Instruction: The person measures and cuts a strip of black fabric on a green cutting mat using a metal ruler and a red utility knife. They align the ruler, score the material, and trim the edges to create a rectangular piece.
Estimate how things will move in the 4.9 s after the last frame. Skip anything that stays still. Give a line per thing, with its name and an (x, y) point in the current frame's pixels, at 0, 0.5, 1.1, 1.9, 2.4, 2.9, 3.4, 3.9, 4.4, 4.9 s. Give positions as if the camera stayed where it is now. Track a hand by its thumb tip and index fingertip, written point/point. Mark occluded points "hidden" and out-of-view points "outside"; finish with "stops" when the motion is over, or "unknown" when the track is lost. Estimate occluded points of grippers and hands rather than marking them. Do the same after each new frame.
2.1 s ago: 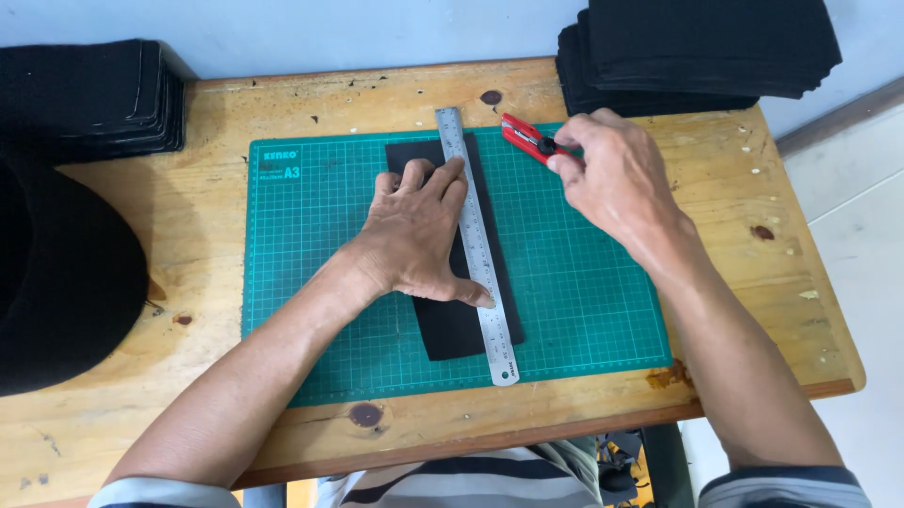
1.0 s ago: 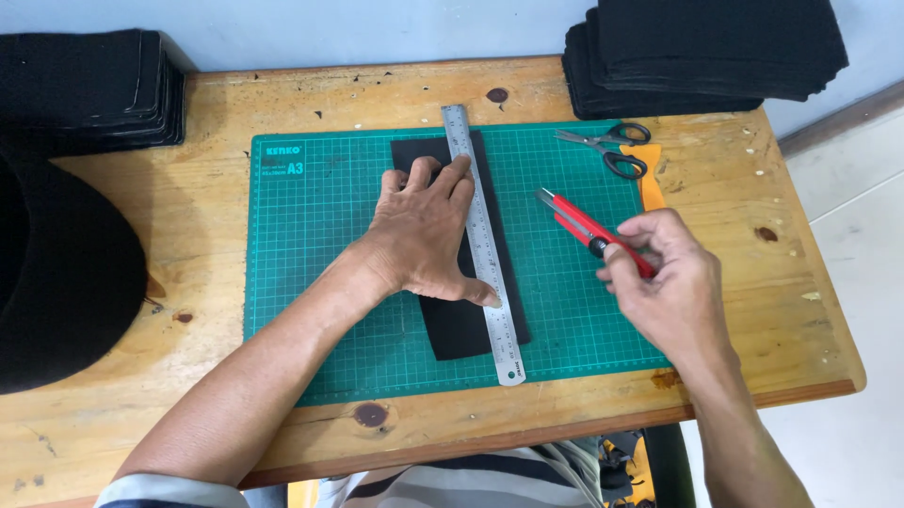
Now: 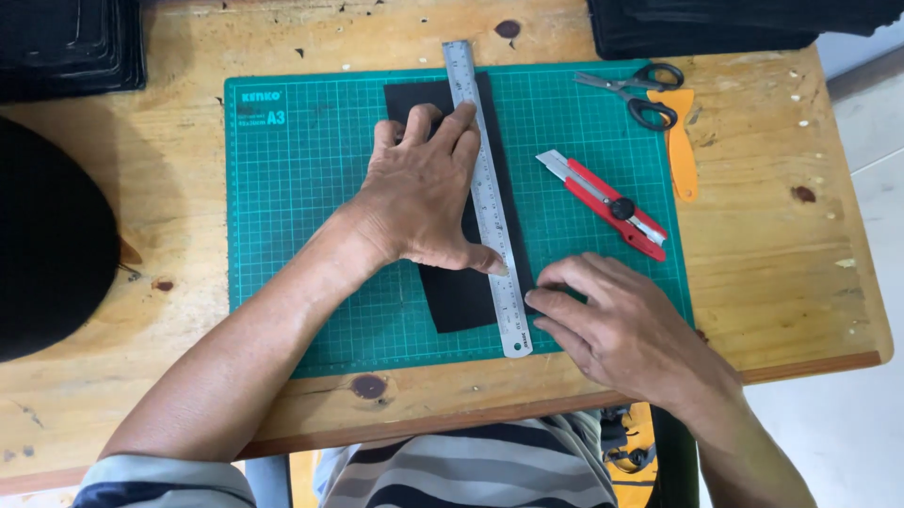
red utility knife: (605, 205) (605, 205) (605, 205) (605, 205) (594, 199) (531, 144) (506, 131) (498, 135) (496, 132) (483, 130)
left hand: (503, 277)/(472, 138) (501, 279)/(473, 136) (503, 276)/(471, 142) (500, 277)/(467, 150) (502, 277)/(472, 143) (505, 272)/(470, 146) (503, 269)/(468, 151) stops
right hand: (531, 317)/(530, 300) (531, 285)/(526, 294) (514, 195)/(507, 182) (486, 94)/(475, 63) (601, 228)/(606, 174) (518, 164)/(530, 98) (501, 152)/(507, 88) (496, 154)/(499, 87) (494, 154)/(500, 86) (497, 162)/(493, 89)

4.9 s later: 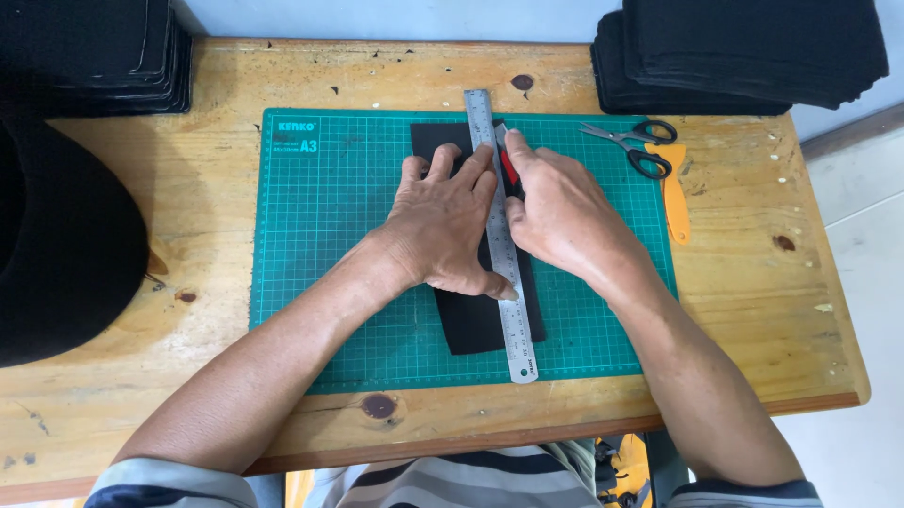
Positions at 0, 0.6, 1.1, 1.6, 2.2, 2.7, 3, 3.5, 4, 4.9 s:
red utility knife: (511, 168) (518, 199) (525, 233) (540, 284) (552, 346) (561, 399) (563, 419) (547, 188) (522, 172) (509, 175)
left hand: (512, 299)/(482, 190) (512, 299)/(484, 192) (510, 298)/(483, 191) (510, 298)/(482, 194) (514, 306)/(488, 183) (513, 306)/(494, 175) (512, 307)/(490, 182) (514, 305)/(488, 185) (511, 300)/(484, 192) (510, 302)/(483, 197)
right hand: (513, 197)/(511, 133) (520, 224)/(510, 159) (528, 258)/(515, 191) (535, 307)/(527, 230) (546, 377)/(535, 291) (561, 431)/(544, 341) (561, 449)/(549, 360) (530, 217)/(548, 145) (506, 200)/(514, 138) (507, 199)/(503, 132)

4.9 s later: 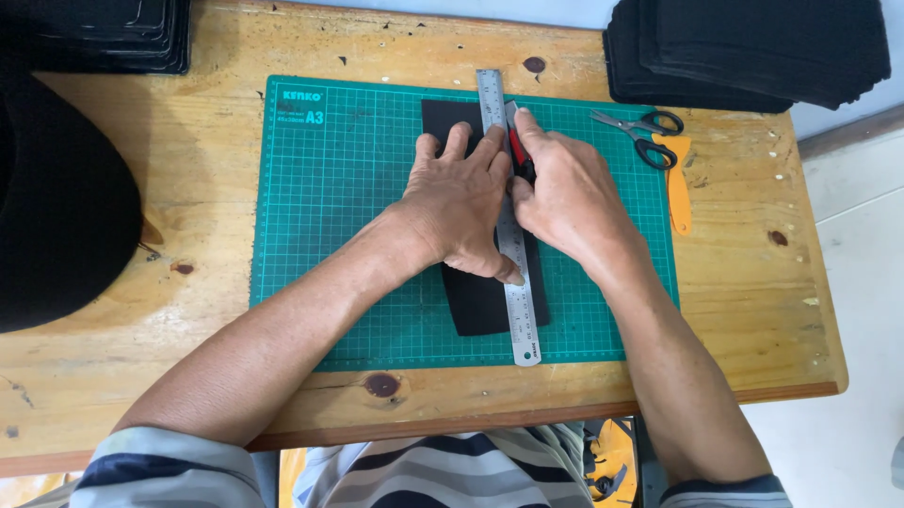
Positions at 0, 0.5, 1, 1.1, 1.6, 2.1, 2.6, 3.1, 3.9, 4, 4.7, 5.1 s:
red utility knife: (521, 154) (521, 171) (536, 223) (538, 234) (548, 278) (540, 278) (545, 282) (541, 282) (551, 340) (557, 363) (648, 322) (651, 213)
left hand: (518, 282)/(493, 176) (517, 281)/(492, 177) (516, 281)/(491, 175) (518, 282)/(492, 175) (521, 285)/(497, 164) (522, 285)/(501, 158) (519, 285)/(497, 165) stops
right hand: (518, 179)/(517, 110) (526, 203)/(522, 139) (539, 247)/(525, 179) (540, 255)/(527, 186) (543, 304)/(534, 225) (531, 304)/(536, 222) (536, 307)/(546, 229) (528, 307)/(537, 228) (545, 373)/(544, 290) (552, 393)/(547, 312) (615, 359)/(639, 261) (618, 204)/(655, 162)

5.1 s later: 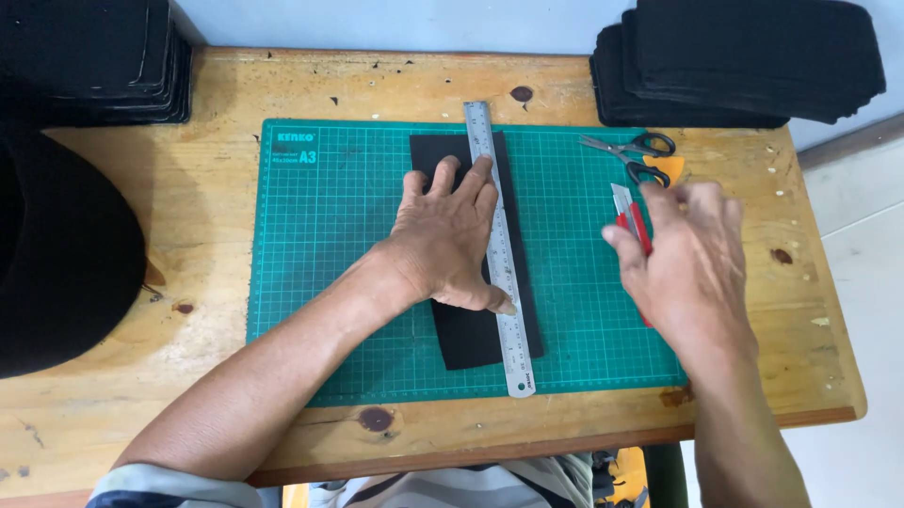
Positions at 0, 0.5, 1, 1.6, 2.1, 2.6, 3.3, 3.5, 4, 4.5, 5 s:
red utility knife: (636, 247) (641, 240) (641, 240) (641, 240) (641, 240) (641, 240) (641, 240) (641, 240) (641, 240) (579, 176) (585, 178)
metal ruler: (499, 247) (499, 247) (499, 247) (499, 247) (499, 247) (499, 247) (499, 247) (499, 247) (499, 247) (499, 247) (527, 230)
black rectangular fabric piece: (476, 248) (476, 248) (476, 248) (476, 248) (476, 248) (476, 248) (476, 248) (476, 248) (470, 248) (460, 239) (424, 196)
thin black fabric strip: hidden (522, 243) (522, 240) (521, 233) (521, 241) (519, 241) (627, 225) (749, 264) (773, 307) stops
left hand: (512, 315)/(487, 195) (510, 310)/(484, 198) (511, 308)/(485, 196) (511, 308)/(484, 199) (512, 310)/(484, 197) (513, 310)/(485, 198) (514, 315)/(491, 187) (513, 315)/(490, 184) (490, 241)/(436, 143) (453, 199)/(411, 109) (417, 151)/(400, 101)
right hand: (610, 231)/(646, 188) (507, 146)/(514, 156) (517, 140)/(524, 153) (517, 188)/(529, 195) (522, 212)/(531, 219) (512, 242)/(524, 241) (613, 231)/(640, 231) (743, 260)/(756, 262) (642, 278)/(658, 261) (569, 202)/(581, 178) (510, 210)/(518, 180)

